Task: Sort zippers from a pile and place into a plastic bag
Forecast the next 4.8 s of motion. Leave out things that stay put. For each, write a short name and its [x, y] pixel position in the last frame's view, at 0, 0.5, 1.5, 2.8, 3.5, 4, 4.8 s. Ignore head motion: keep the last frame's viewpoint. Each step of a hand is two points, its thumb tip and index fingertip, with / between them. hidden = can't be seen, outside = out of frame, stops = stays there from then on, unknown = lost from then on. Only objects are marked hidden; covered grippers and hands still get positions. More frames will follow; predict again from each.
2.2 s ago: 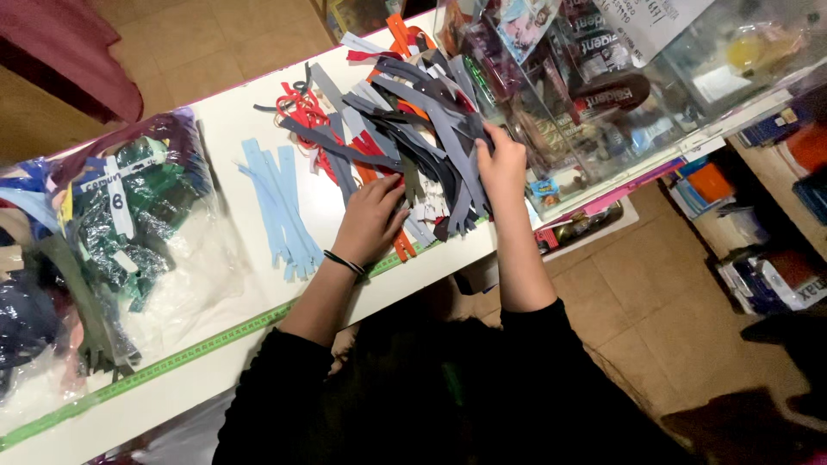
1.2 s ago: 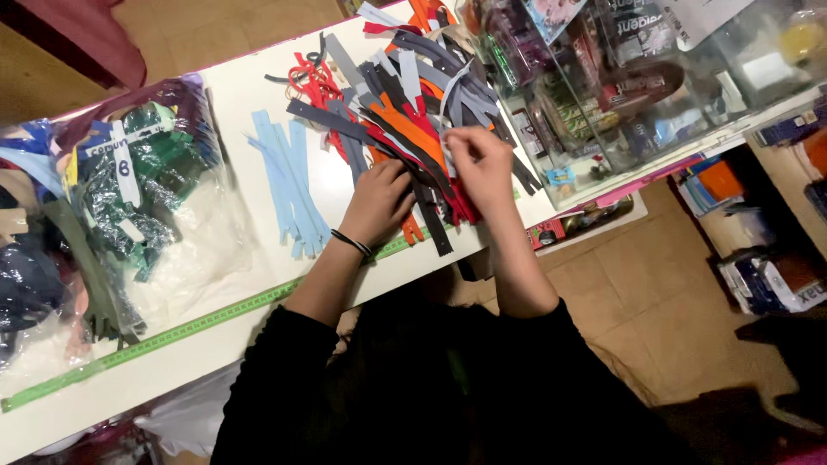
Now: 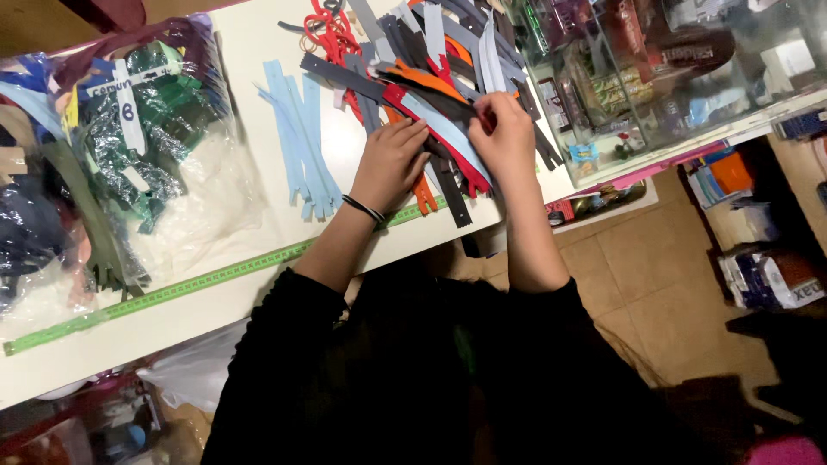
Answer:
pile of mixed-color zippers: [437, 84] [443, 82] [444, 78] [459, 80] [452, 81] [445, 80] [448, 74]
light blue zipper: [442, 130] [439, 122] [300, 141] hidden hidden hidden hidden
left hand: [428, 154]/[429, 132] [428, 153]/[430, 130] [297, 147]/[289, 135] [467, 163]/[467, 125] [466, 163]/[467, 127] [459, 156]/[443, 113] [439, 144]/[437, 127]
right hand: [474, 122]/[477, 110] [455, 157]/[470, 145] [469, 106]/[484, 78] [726, 290]/[649, 291] [606, 215]/[594, 179] [446, 110]/[470, 71] [427, 131]/[419, 103]

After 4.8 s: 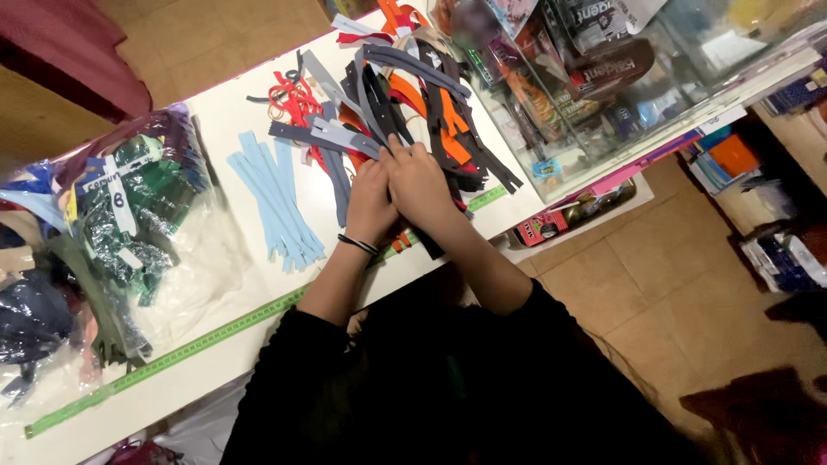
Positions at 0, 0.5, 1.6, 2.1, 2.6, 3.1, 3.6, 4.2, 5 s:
pile of mixed-color zippers: [403, 123] [397, 123] [401, 130] [400, 127] [394, 136] [401, 137] [406, 135] [405, 145] [402, 143]
olive green zipper: hidden hidden hidden [399, 128] [400, 126] [441, 97] [302, 188] [233, 237] [233, 237]
left hand: [406, 185]/[402, 171] [391, 199]/[397, 145] [409, 201]/[400, 155] [394, 197]/[391, 175] [384, 190]/[381, 184] [383, 196]/[388, 182] [402, 203]/[405, 157] [372, 166]/[356, 145] [376, 182]/[358, 180]
right hand: [394, 175]/[382, 152] [402, 150]/[396, 152] [418, 125]/[417, 92] [448, 105]/[447, 80] [417, 146]/[406, 149] [449, 87]/[454, 92] [299, 162]/[286, 140] [433, 162]/[416, 139] [416, 154]/[416, 160]

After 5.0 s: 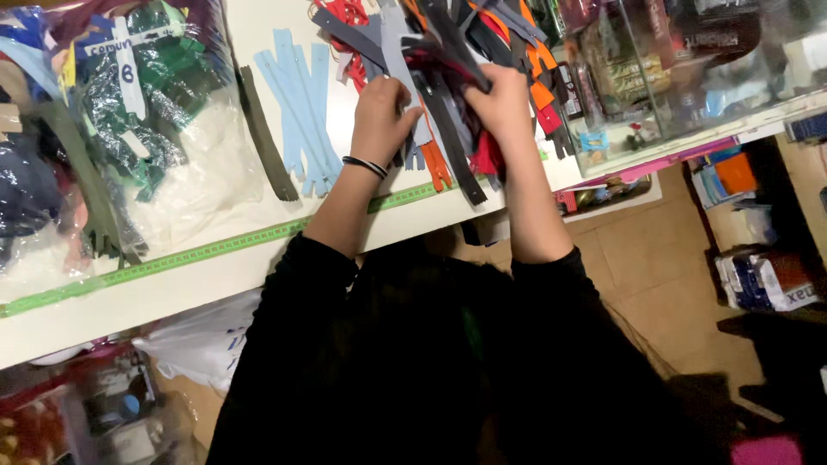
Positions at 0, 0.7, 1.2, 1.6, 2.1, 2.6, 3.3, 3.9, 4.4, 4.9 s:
pile of mixed-color zippers: [459, 71] [473, 78] [466, 74] [458, 67] [443, 67] [447, 66] [463, 69] [478, 66] [461, 65] [465, 60]
left hand: [421, 110]/[404, 102] [396, 106]/[400, 92] [363, 61]/[354, 59] [378, 62]/[367, 65] [390, 72]/[383, 72] [392, 72]/[386, 74] [389, 72]/[386, 76] [391, 75]/[388, 80] [393, 74]/[393, 78] [331, 48]/[344, 58]
right hand: [470, 87]/[469, 94] [497, 73]/[499, 69] [497, 69]/[500, 62] [412, 118]/[439, 51] [509, 49]/[517, 24] [503, 52]/[526, 20] [541, 55]/[550, 29] [580, 51]/[593, 15] [484, 69]/[506, 32] [402, 131]/[388, 106]

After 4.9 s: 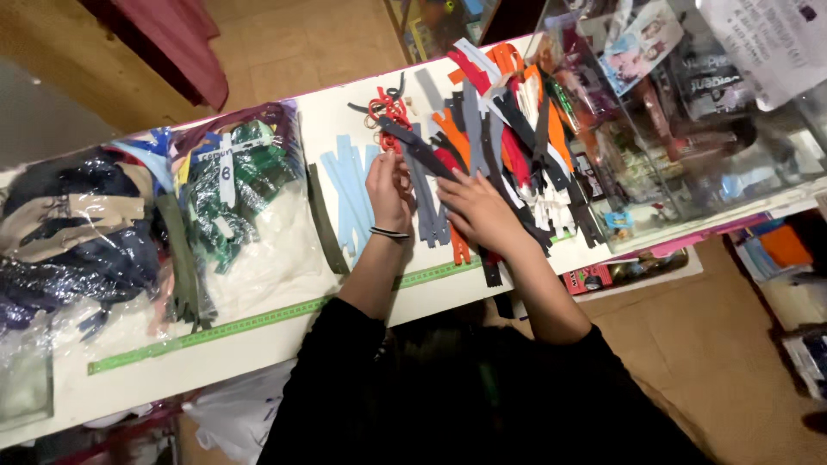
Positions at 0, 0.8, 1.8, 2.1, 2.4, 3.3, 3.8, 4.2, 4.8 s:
olive green zipper: [323, 221] [316, 215] [193, 360] [211, 366] [175, 398] [155, 355] [150, 356] [158, 352] [189, 379]
left hand: [390, 152]/[400, 160] [335, 266]/[327, 262] [145, 421]/[144, 414] [135, 437]/[115, 431] [162, 404]/[154, 394] [100, 409]/[79, 402] [126, 399]/[85, 384] [129, 397]/[91, 380] [115, 419]/[123, 410]
right hand: [446, 215]/[434, 195] [397, 262]/[387, 254] [234, 321]/[226, 313] [196, 363]/[196, 358] [148, 410]/[145, 404] [194, 387]/[178, 379] [196, 378]/[190, 364] [201, 368]/[198, 359] [223, 382]/[220, 381]

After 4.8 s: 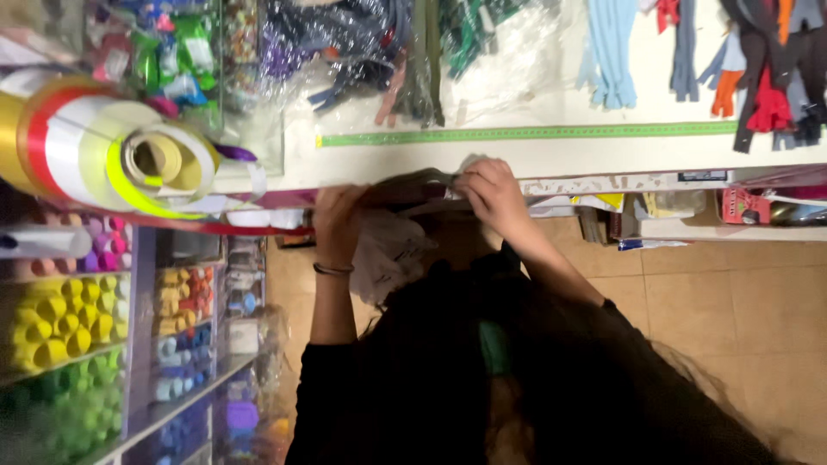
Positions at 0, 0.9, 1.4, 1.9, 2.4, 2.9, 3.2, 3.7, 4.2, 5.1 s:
olive green zipper: [407, 183] [555, 148] [495, 60] [512, 51] stops
light blue zipper: hidden hidden hidden hidden [629, 41] [656, 29] [566, 96] [473, 151] [377, 167] [375, 154]
left hand: [356, 193]/[368, 187] [511, 143]/[515, 141] [467, 87]/[501, 55] [502, 104]/[518, 93] [563, 105]/[541, 57] [565, 105]/[578, 90] [507, 126]/[508, 127] [414, 174]/[414, 172] [313, 158]/[305, 150] [337, 171]/[319, 157]
right hand: [459, 186]/[456, 184] [548, 154]/[558, 152] [494, 87]/[489, 83] [509, 106]/[500, 97] [621, 98]/[638, 74] [639, 78]/[651, 78] [528, 153]/[528, 127] [432, 181]/[438, 176] [463, 186]/[454, 179] [435, 200]/[435, 172]

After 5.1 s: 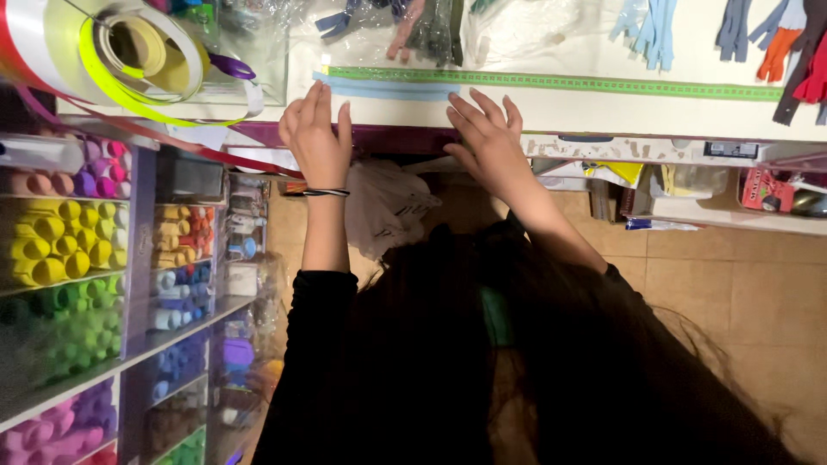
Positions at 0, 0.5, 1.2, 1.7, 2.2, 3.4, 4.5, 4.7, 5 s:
light blue zipper: [388, 89] [418, 127] [532, 52] outside hidden hidden hidden hidden hidden
clear plastic bag of green zippers with a number label: [536, 28] [536, 28] outside outside outside outside outside stops
left hand: [345, 105]/[327, 87] [357, 129]/[364, 125] [520, 60]/[522, 54] [512, 9]/outside [511, 11]/outside [503, 16]/outside [502, 19]/outside [503, 18]/outside [510, 23]/outside
right hand: [447, 146]/[450, 114] [479, 132]/[480, 133] [530, 76]/[539, 69] outside outside outside outside outside outside

